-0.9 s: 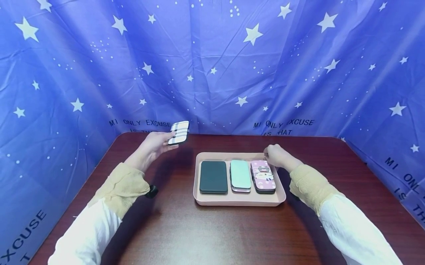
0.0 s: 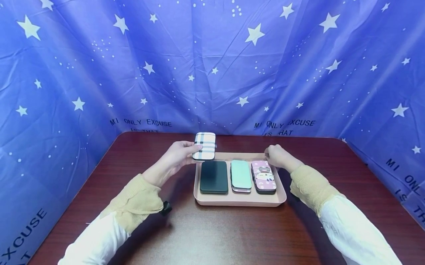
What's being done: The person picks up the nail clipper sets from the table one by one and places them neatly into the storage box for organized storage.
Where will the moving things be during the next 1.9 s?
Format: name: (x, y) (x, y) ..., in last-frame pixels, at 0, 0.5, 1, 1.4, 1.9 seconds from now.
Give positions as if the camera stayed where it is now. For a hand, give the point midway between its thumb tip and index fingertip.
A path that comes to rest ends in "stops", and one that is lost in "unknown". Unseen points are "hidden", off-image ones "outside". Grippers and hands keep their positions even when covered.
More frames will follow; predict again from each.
white plaid nail clipper case: (205, 146) (210, 157) (214, 165) (215, 168) (215, 171)
left hand: (206, 147) (213, 157) (216, 164) (216, 165) (218, 170)

